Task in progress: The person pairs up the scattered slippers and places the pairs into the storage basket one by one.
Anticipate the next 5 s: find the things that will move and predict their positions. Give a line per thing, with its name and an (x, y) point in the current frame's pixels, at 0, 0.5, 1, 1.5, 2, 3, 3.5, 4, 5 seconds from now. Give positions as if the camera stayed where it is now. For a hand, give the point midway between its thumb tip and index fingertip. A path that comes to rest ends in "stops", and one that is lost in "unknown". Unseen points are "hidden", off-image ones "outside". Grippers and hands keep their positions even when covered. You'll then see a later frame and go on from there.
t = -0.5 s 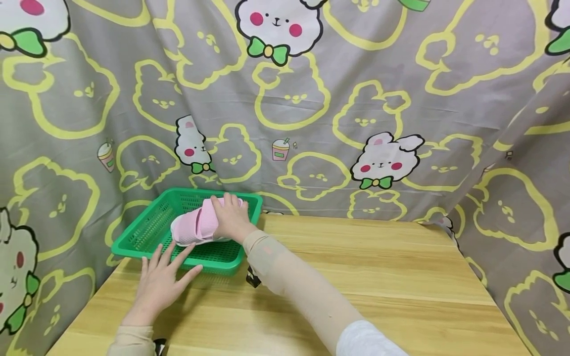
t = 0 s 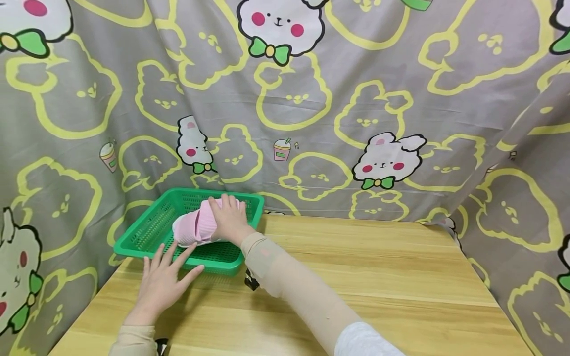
pink slipper: (207, 222) (204, 226) (200, 229) (195, 235) (191, 238) (190, 242) stops
right hand: (207, 219) (207, 219) (207, 221) (202, 230) (198, 234) (198, 243) (197, 244) (203, 241) (215, 234)

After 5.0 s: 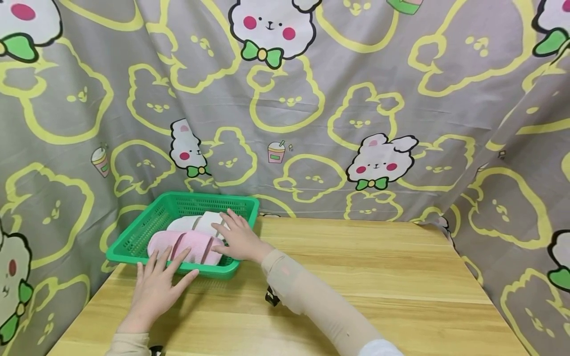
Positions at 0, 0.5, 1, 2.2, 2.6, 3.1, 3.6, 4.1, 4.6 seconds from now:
right hand: (210, 238) (216, 235) (227, 234) (263, 237) (280, 238) (304, 240) (325, 241) (346, 242) (362, 243)

